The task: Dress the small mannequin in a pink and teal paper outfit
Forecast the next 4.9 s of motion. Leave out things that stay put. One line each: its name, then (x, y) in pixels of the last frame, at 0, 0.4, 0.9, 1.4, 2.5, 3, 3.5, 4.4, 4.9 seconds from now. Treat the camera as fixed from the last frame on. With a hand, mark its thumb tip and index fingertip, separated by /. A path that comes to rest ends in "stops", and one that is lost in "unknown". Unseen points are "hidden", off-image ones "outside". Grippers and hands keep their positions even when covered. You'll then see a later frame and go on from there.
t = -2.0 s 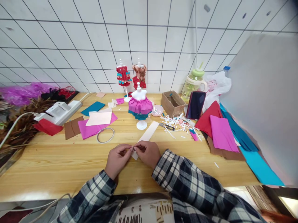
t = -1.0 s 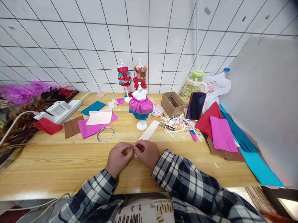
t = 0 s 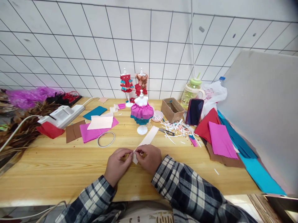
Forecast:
small mannequin with pink and teal skirt: (142, 113) (142, 113) (142, 113) (142, 113) (142, 113) (142, 113) (142, 113) (138, 120) (139, 130)
pale pink paper strip: (146, 141) (144, 144) (144, 148) (143, 150) (144, 150) (139, 145) (138, 153) (148, 172) (139, 125)
left hand: (131, 154)/(133, 154) (127, 152)/(128, 152) (130, 167)/(134, 163) (133, 171)/(137, 170) (136, 173)/(147, 167) (127, 165)/(135, 160) (104, 128)/(103, 119) (145, 111)/(145, 103) (136, 99)/(150, 105)
right hand: (136, 153)/(135, 153) (145, 150)/(144, 151) (154, 143)/(147, 136) (139, 145)/(141, 143) (139, 145)/(139, 139) (138, 151)/(136, 147) (144, 154)/(141, 154) (148, 169)/(146, 166) (144, 124)/(145, 124)

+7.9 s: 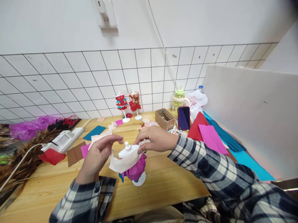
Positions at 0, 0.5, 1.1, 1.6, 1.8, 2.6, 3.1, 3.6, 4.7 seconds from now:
small mannequin with pink and teal skirt: (134, 167) (131, 166) (130, 166) (131, 167) (130, 170) (135, 174) (141, 175) (140, 178) (141, 156)
pale pink paper strip: (126, 162) (127, 159) (129, 156) (129, 156) (129, 159) (136, 171) (137, 174) (137, 172) (139, 145)
left hand: (119, 148)/(124, 139) (118, 158)/(115, 157) (120, 149)/(116, 143) (127, 161)/(122, 149) (127, 160)/(122, 149) (126, 174)/(132, 162) (128, 182)/(130, 151) (130, 170)/(138, 149) (139, 147)/(134, 139)
right hand: (137, 154)/(135, 149) (136, 153)/(133, 148) (136, 152)/(133, 148) (135, 153)/(132, 148) (139, 158)/(134, 148) (148, 153)/(143, 155) (138, 159)/(135, 159) (138, 159)/(126, 158) (143, 144)/(141, 138)

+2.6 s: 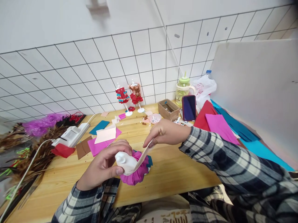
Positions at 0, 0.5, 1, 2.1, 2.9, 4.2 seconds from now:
small mannequin with pink and teal skirt: (136, 169) (141, 170) (141, 172) (142, 150) (143, 149) (142, 154)
pale pink paper strip: (137, 165) (137, 168) (138, 166) (140, 139) (146, 141) (141, 149)
left hand: (125, 169)/(132, 156) (127, 177)/(129, 145) (129, 165)/(139, 142) (140, 141)/(134, 133) (140, 143)/(138, 132) (134, 151)/(139, 144)
right hand: (149, 146)/(143, 149) (138, 153)/(135, 154) (139, 153)/(125, 152) (144, 137)/(142, 132) (150, 135)/(148, 134) (141, 141)/(142, 138)

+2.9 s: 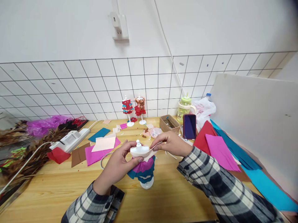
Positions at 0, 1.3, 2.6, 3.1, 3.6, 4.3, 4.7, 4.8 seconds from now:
small mannequin with pink and teal skirt: (143, 165) (143, 166) (138, 155) (138, 156) (138, 157) (129, 164) (135, 167) (135, 168)
pale pink paper strip: (147, 155) (142, 164) (138, 149) (137, 148) (137, 149) (142, 153) (147, 162) (147, 163)
left hand: (141, 157)/(140, 146) (136, 165)/(141, 158) (137, 150)/(134, 138) (139, 153)/(133, 138) (139, 155)/(136, 138) (140, 156)/(143, 138) (145, 165)/(146, 155) (145, 162)/(146, 152)
right hand: (152, 150)/(150, 148) (143, 155)/(144, 153) (138, 146)/(140, 140) (137, 144)/(142, 143) (138, 146)/(143, 144) (146, 146)/(145, 139) (148, 165)/(148, 158) (149, 165)/(149, 159)

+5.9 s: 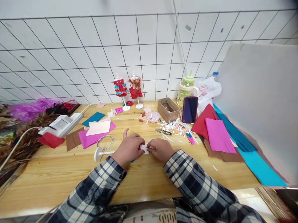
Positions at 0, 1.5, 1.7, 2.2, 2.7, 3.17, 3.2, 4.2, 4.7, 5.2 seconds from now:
small mannequin with pink and teal skirt: (138, 152) (123, 153) stops
thin white tape roll: (105, 142) (102, 141) (80, 132) (116, 143) (115, 142) (115, 142) (115, 143) (110, 140) (84, 145) (83, 149)
small piece of white tape: hidden hidden hidden hidden hidden hidden hidden hidden (152, 143) (133, 150)
left hand: (143, 150)/(145, 146) (97, 148)/(99, 146) (83, 139)/(84, 136) (117, 154)/(118, 147) (120, 156)/(125, 148) (123, 154)/(127, 150) (123, 154)/(127, 149) (104, 146)/(109, 153) (90, 148)/(88, 148) (132, 152)/(134, 151)
right hand: (148, 150)/(148, 149) (159, 137)/(158, 138) (159, 137)/(158, 138) (125, 152)/(125, 134) (124, 146)/(120, 137) (124, 149)/(120, 142) (125, 148)/(121, 143) (122, 150)/(120, 152) (153, 143)/(153, 145) (135, 147)/(136, 149)

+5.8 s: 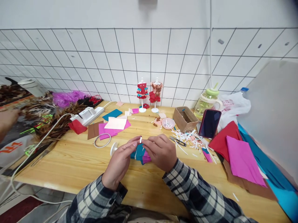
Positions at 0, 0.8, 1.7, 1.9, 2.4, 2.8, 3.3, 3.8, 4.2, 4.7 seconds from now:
small mannequin with pink and teal skirt: (141, 154) (141, 154) (141, 154) (141, 154) (141, 154) (141, 154) (141, 154) (141, 154) (141, 154) (152, 151)
left hand: (138, 143)/(143, 141) (142, 144)/(144, 143) (144, 144)/(145, 146) (144, 145)/(145, 146) (138, 145)/(142, 145) (141, 145)/(143, 146) (142, 146)/(144, 147) (141, 149)/(146, 147) (147, 151)/(151, 153) (153, 156)/(156, 160)
right hand: (146, 145)/(141, 141) (146, 143)/(142, 143) (146, 144)/(143, 143) (146, 144)/(143, 144) (144, 148)/(139, 145) (144, 147)/(141, 146) (147, 144)/(145, 145) (168, 135)/(165, 132) (160, 149)/(155, 143) (154, 157)/(153, 155)

